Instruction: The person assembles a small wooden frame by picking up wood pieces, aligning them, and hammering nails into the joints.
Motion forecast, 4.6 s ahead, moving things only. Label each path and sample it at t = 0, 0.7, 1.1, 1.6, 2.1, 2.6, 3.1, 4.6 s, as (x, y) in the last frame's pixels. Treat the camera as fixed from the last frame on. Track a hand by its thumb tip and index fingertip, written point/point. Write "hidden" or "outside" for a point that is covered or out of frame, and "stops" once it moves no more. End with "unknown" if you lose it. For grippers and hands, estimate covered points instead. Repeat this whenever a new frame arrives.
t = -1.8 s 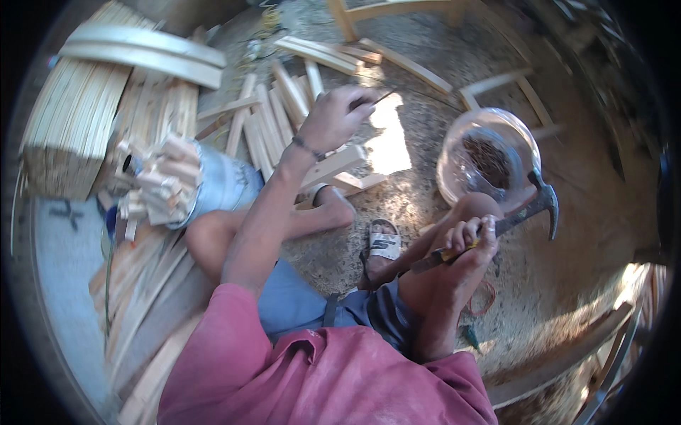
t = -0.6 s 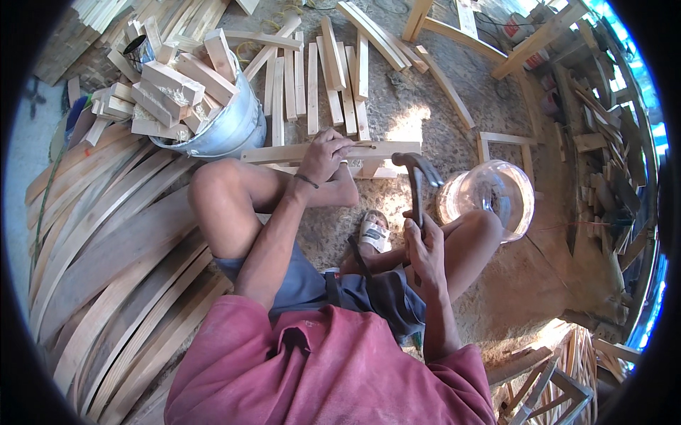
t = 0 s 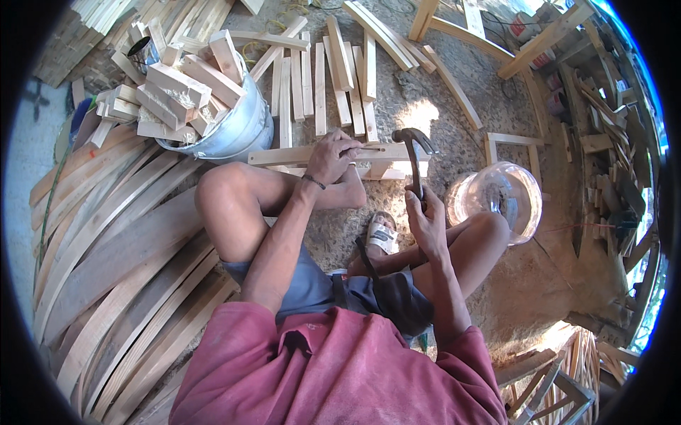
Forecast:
claw hammer: (416, 176) (405, 186) (404, 186) (401, 185) (400, 184) (408, 182) (414, 169) (413, 160)
right hand: (410, 193)/(406, 193) (392, 203)/(392, 201) (390, 202)/(391, 203) (388, 200)/(389, 202) (387, 199)/(390, 200) (399, 198)/(397, 196) (409, 185)/(407, 182) (408, 169)/(415, 179)

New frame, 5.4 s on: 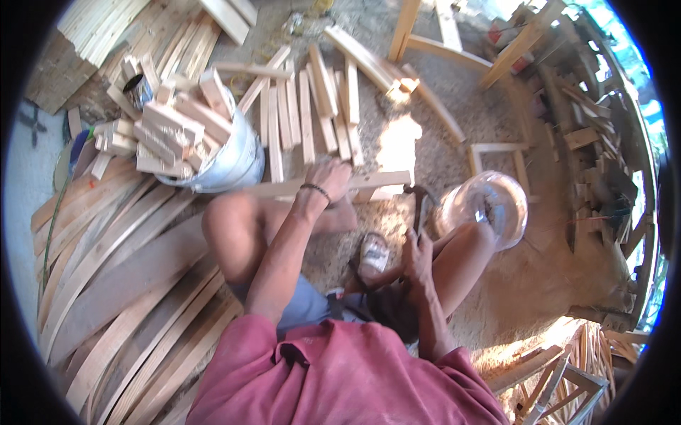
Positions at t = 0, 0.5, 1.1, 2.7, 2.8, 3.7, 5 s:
claw hammer: (417, 221) (412, 218) (423, 220) (402, 185) (410, 182) (413, 171) (437, 214)
long metal nail: hidden hidden (359, 173) (359, 174) (361, 173) (362, 173) (367, 188)
left hand: (345, 174)/(340, 176) (355, 169)/(355, 168) (348, 176)/(348, 171) (348, 179)/(348, 175) (348, 182)/(349, 178) (350, 177)/(349, 175) (351, 188)/(352, 181)
right hand: (410, 230)/(407, 237) (404, 226)/(403, 234) (411, 229)/(410, 236) (403, 194)/(401, 199) (405, 191)/(404, 197) (417, 182)/(415, 191) (429, 214)/(426, 221)

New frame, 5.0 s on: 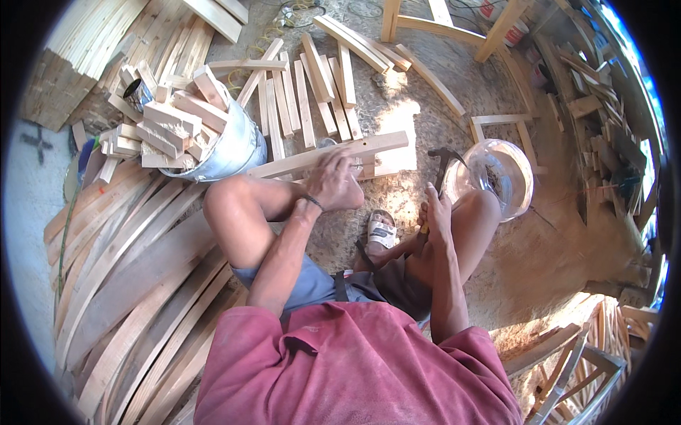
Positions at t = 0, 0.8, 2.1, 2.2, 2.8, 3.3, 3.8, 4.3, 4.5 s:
claw hammer: (437, 186) (441, 190) (434, 185) (434, 185) (433, 188) (441, 189) (452, 184) (398, 180) (367, 182)
small wooden frame: (332, 160) (354, 151) (364, 163) (368, 165) (383, 166) (367, 167) (370, 166) stops
long metal nail: (364, 165) hidden hidden hidden hidden (305, 178) (294, 180) stops
left hand: (348, 166)/(349, 159) (325, 122)/(320, 120) (337, 135)/(334, 136) (338, 137)/(334, 137) (339, 140)/(333, 141) (294, 182)/(292, 182) (286, 187)/(289, 183) stops
right hand: (429, 186)/(427, 194) (433, 184)/(429, 190) (429, 175)/(426, 182) (428, 175)/(426, 184) (426, 181)/(426, 189) (439, 177)/(438, 183) (441, 181)/(438, 187) (384, 196)/(384, 195) (358, 200)/(359, 196)

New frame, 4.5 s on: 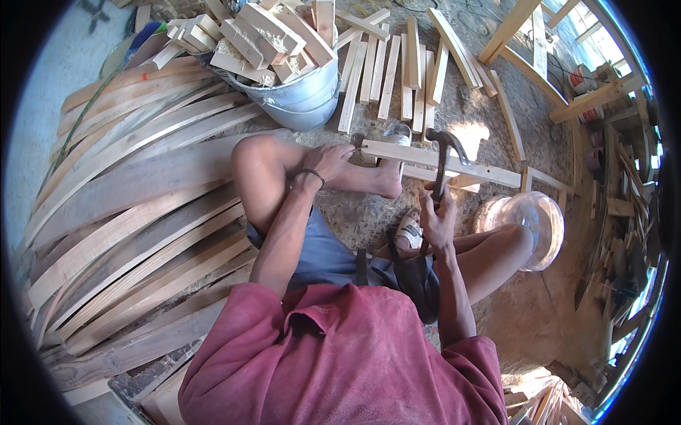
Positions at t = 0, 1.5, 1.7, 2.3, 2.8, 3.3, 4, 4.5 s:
claw hammer: (438, 181) (393, 165) (401, 125) (381, 151) (390, 187) (384, 193) (384, 193) (390, 196)
long metal nail: (360, 148) hidden hidden hidden hidden hidden (361, 149) (358, 123)
right hand: (423, 193)/(424, 190) (386, 169)/(392, 171) (390, 136)/(391, 142) (382, 161)/(387, 165) (384, 190)/(392, 195) (378, 198)/(387, 206) (378, 197)/(386, 208) (384, 200)/(392, 211)

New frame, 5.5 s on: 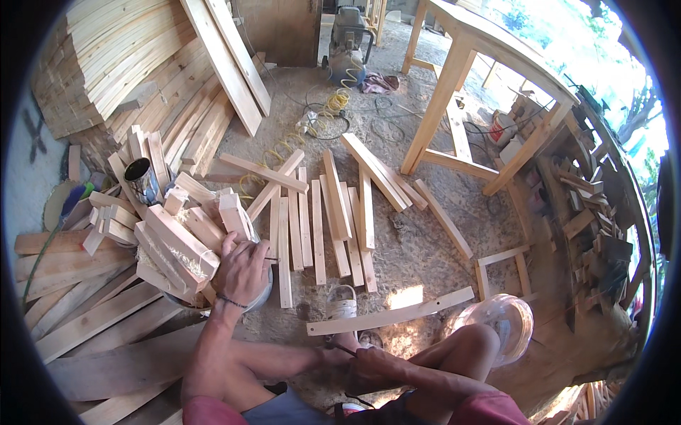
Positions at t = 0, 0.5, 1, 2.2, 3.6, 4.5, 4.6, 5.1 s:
claw hammer: (351, 353) (342, 361) (370, 376) (390, 362) (382, 351) (355, 352) (354, 356) (348, 354)
long metal nail: (270, 260) hidden hidden (308, 332) stops
left hand: (266, 255)/(268, 246) (267, 252)/(269, 243) (292, 326)/(288, 323) (300, 337)/(300, 337) (296, 336)/(298, 334) (304, 337)/(303, 331) stops
right hand: (355, 370)/(359, 366) (350, 381)/(352, 371) (373, 388)/(376, 385) (385, 373)/(389, 373) (364, 382)/(357, 370) (354, 363)/(358, 366) (354, 365)/(359, 368) (348, 363)/(361, 366)

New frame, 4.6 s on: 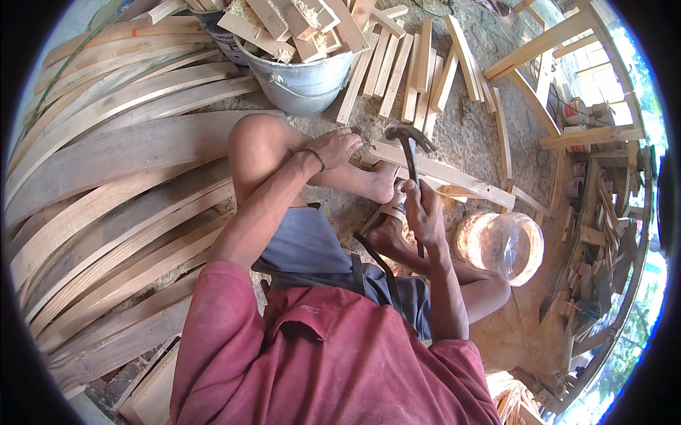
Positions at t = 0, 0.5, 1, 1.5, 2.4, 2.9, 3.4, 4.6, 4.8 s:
claw hammer: (413, 173) (402, 175) (405, 166) (412, 175) (534, 203) (501, 248) (428, 350) hidden hidden
small wooden frame: (442, 176) (442, 176) (442, 176) (442, 176) (442, 176) (439, 176) (444, 177) (474, 165) (437, 196)
left hand: (358, 146)/(356, 144) (355, 148)/(354, 147) (348, 148)/(354, 145) (352, 146)/(355, 145) (350, 149)/(352, 149) (358, 150)/(367, 146) (363, 146)/(365, 141) (444, 130)/(432, 133) (408, 150)/(408, 158)
right hand: (412, 181)/(407, 193) (400, 182)/(405, 196) (403, 172)/(409, 183) (412, 177)/(415, 179) (482, 186)/(459, 181) (490, 252)/(488, 253) (425, 343)/(420, 345) (486, 248)/(497, 240) (472, 257)/(462, 242)

